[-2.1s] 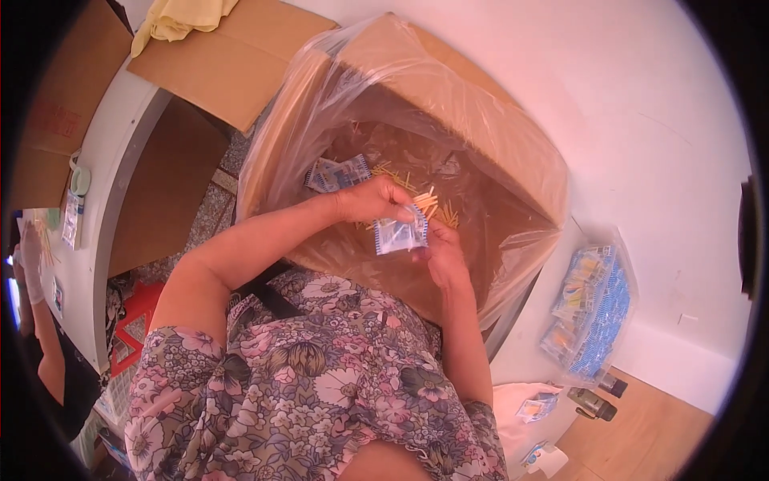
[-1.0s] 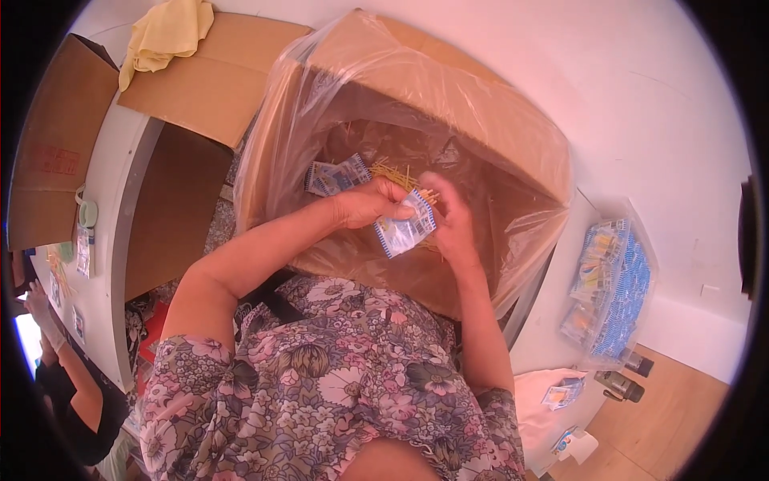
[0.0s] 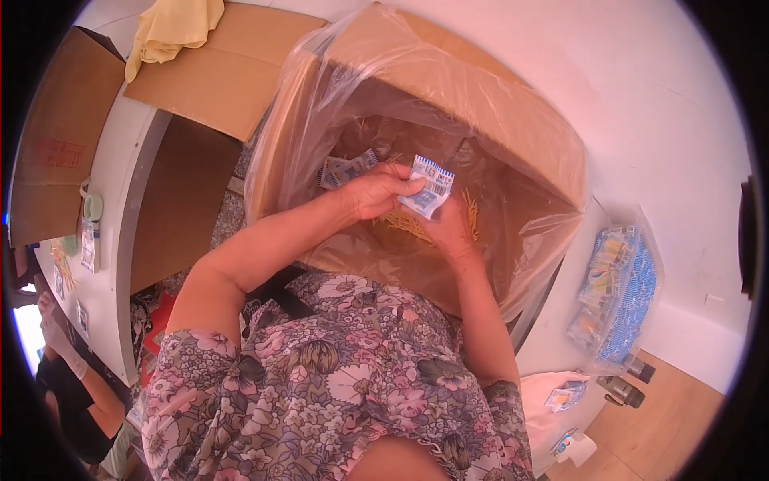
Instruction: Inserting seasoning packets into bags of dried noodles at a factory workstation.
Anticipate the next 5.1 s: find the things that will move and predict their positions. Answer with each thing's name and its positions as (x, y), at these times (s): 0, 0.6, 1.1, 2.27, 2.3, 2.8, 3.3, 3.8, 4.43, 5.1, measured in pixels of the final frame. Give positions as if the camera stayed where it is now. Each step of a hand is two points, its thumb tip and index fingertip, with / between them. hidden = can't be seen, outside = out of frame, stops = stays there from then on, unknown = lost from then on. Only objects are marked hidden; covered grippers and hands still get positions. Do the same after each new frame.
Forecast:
blue and white plastic packet: (425, 188) (413, 237) (418, 230) (432, 214) (432, 212) (520, 287) (570, 393) (568, 400) (560, 398) (560, 398)
bunch of yellow sticks: hidden hidden (449, 217) (432, 220) (429, 220) hidden hidden hidden hidden hidden
left hand: (422, 182)/(433, 183) (424, 230)/(427, 227) (422, 226)/(424, 227) (427, 212)/(431, 213) (427, 210)/(431, 212) (367, 170)/(364, 156) (341, 154)/(352, 134) (362, 147)/(366, 144) (423, 174)/(415, 179) (426, 171)/(423, 169)
right hand: (407, 207)/(423, 174) (434, 188)/(442, 197) (450, 196)/(458, 207) (455, 188)/(461, 194) (458, 189)/(463, 194) (537, 295)/(551, 286) (579, 403)/(581, 399) (583, 405)/(591, 405) (434, 182)/(442, 180) (456, 226)/(457, 224)

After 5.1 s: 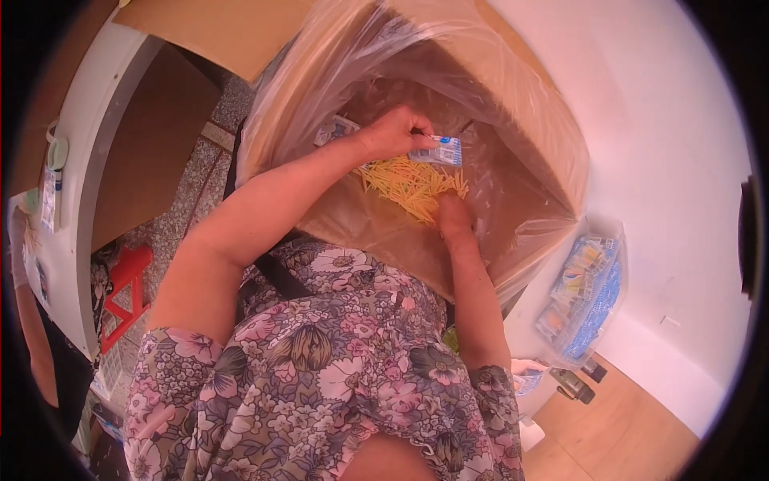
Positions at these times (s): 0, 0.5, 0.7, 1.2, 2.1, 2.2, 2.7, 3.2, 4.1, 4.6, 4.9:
blue and white plastic packet: (436, 150) (421, 178) (410, 209) (417, 224) (428, 215) (425, 218) (435, 188) (437, 191) (486, 244) (523, 390) (514, 379)
bunch of yellow sticks: hidden hidden (458, 206) (449, 208) (448, 182) (445, 192) (433, 238) (469, 201) hidden hidden hidden
left hand: (432, 146)/(429, 143) (421, 172)/(418, 171) (412, 203)/(411, 201) (417, 221)/(419, 218) (425, 208)/(430, 204) (425, 209)/(429, 206) (432, 182)/(434, 180) (431, 190)/(437, 186) (402, 149)/(401, 146) (313, 113)/(335, 94) (322, 104)/(331, 97)
right hand: (442, 204)/(442, 202) (459, 202)/(461, 200) (465, 204)/(468, 204) (451, 210)/(453, 213) (457, 183)/(458, 185) (450, 173)/(453, 179) (436, 219)/(440, 223) (481, 179)/(482, 197) (501, 254)/(513, 243) (535, 395)/(541, 391) (525, 389)/(534, 391)

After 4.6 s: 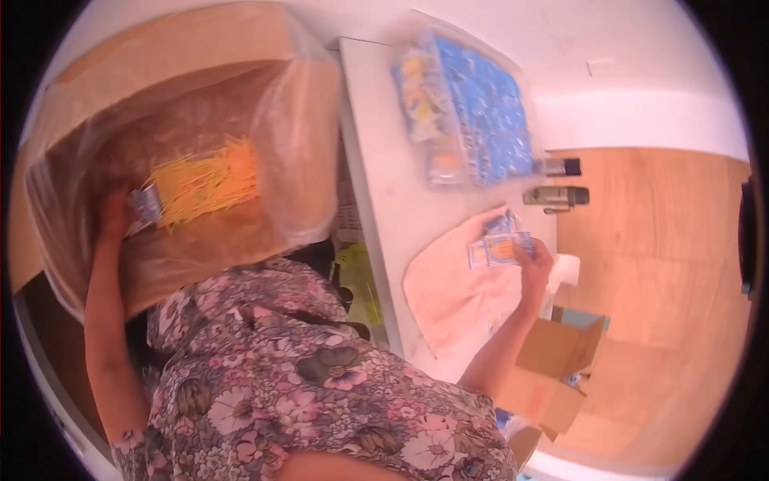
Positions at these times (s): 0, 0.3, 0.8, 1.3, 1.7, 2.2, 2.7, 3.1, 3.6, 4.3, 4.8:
blue and white plastic packet: (501, 250) (490, 244) (482, 251) stops
blue and white plastic packet: hidden hidden hidden (176, 167) (175, 148) (173, 152) (169, 143) (173, 148) (205, 196) (201, 197) (198, 183)
bunch of yellow sticks: hidden hidden hidden hidden hidden hidden (253, 143) (240, 147) (207, 149) (185, 164) (174, 158)
left hand: (132, 211)/(129, 184) (127, 201)/(127, 190) (139, 189)/(140, 186) (169, 167)/(173, 169) (165, 153)/(165, 158) (165, 153)/(164, 160) (159, 149)/(159, 155) (163, 152)/(165, 155) (200, 196)/(209, 192) (196, 191)/(203, 187) (190, 181)/(197, 178)
right hand: (516, 247)/(519, 238) (507, 245)/(519, 239) (327, 194)/(320, 181) (191, 159)/(191, 153) (262, 146)/(272, 137) (258, 143)/(259, 137) (253, 147)/(258, 141) (238, 152)/(237, 141) (195, 160)/(195, 162) (198, 200)/(188, 151) (183, 184)/(172, 146)

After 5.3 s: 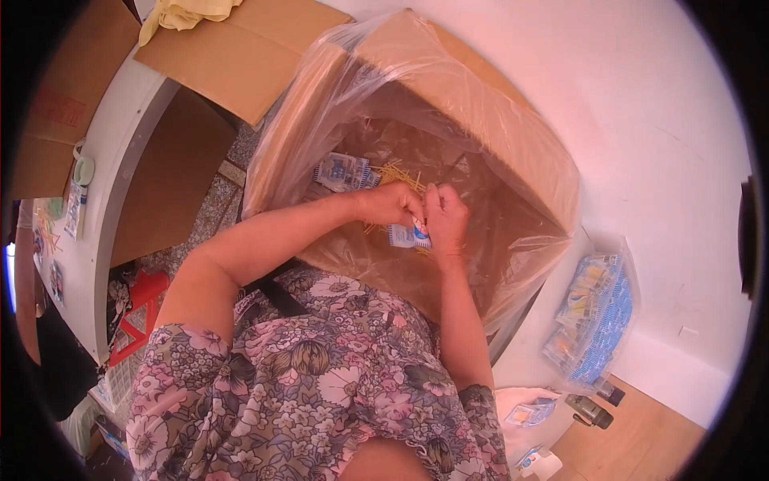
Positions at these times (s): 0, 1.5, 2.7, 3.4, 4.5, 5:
blue and white plastic packet: (410, 234) (421, 205) (470, 285) (533, 413) stops
blue and white plastic packet: hidden hidden hidden hidden (378, 171) (420, 166)
left hand: (418, 229)/(411, 224) (418, 210)/(420, 206) (378, 168)/(378, 162) (351, 164)/(355, 160) (391, 156)/(389, 153) (413, 164)/(411, 168)
right hand: (432, 187)/(436, 200) (465, 223)/(472, 243) (499, 299)/(508, 289) (558, 417)/(568, 419) (403, 194)/(407, 179) (449, 215)/(447, 216)

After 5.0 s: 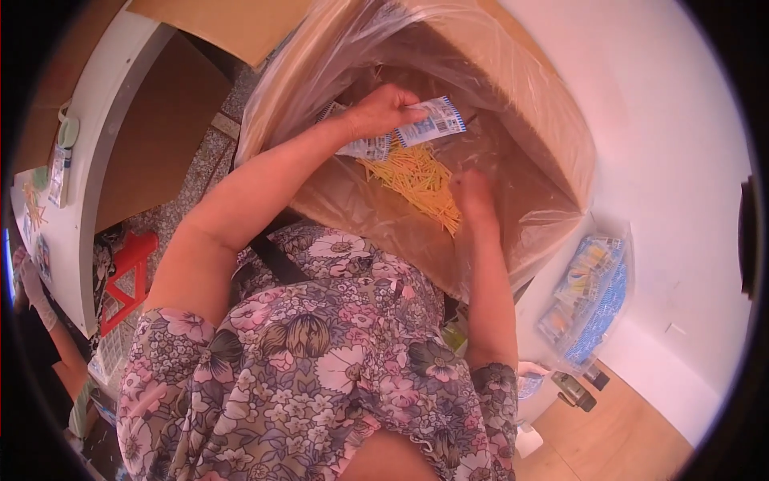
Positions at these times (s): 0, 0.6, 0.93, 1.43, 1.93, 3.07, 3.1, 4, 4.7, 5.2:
blue and white plastic packet: (430, 121) (429, 145) (424, 200) (433, 181) (457, 149) (453, 174) (456, 179) (499, 277) (526, 385) (526, 385)
bunch of yellow sticks: hidden hidden (449, 175) (455, 157) (445, 193) (498, 209) (499, 213) hidden hidden hidden
left hand: (424, 119)/(420, 123) (424, 141)/(422, 144) (421, 190)/(421, 190) (429, 180)/(427, 182) (453, 144)/(448, 144) (436, 170)/(441, 163) (439, 174)/(444, 167) (433, 187)/(430, 181) (366, 122)/(371, 117) (415, 140)/(413, 134)
right hand: (454, 176)/(451, 177) (459, 183)/(456, 182) (449, 175)/(448, 174) (451, 152)/(455, 157) (455, 175)/(457, 173) (523, 181)/(523, 202) (521, 182)/(523, 202) (517, 290)/(530, 279) (558, 376)/(568, 378) (466, 172)/(471, 164)

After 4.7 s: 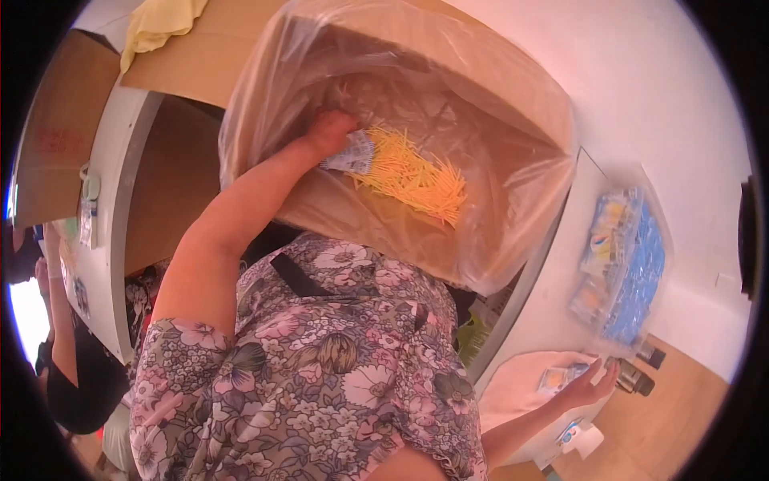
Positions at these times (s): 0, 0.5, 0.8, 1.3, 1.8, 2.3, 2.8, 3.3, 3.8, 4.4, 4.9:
blue and white plastic packet: hidden (395, 151) (400, 114) (409, 125) (406, 181) (414, 195) (411, 162) (415, 162) (414, 147) (483, 227) (552, 381)
bunch of yellow sticks: hidden hidden hidden hidden (446, 157) (429, 151) (437, 210) (439, 153) (408, 153) hidden hidden
left hand: (350, 134)/(354, 129) (388, 136)/(386, 132) (394, 116)/(392, 119) (401, 122)/(400, 125) (404, 175)/(405, 176) (408, 184)/(409, 181) (406, 157)/(408, 157) (405, 161)/(412, 157) (407, 141)/(414, 151) (375, 142)/(377, 134) (319, 131)/(333, 119)
right hand: (601, 365)/(612, 366) (434, 151)/(440, 143) (449, 162)/(454, 158) (451, 181)/(453, 178) (440, 163)/(442, 162) (413, 141)/(421, 150) (436, 189)/(439, 199) (436, 122)/(443, 141) (441, 121)/(443, 117) (506, 223)/(509, 211) (563, 384)/(569, 377)

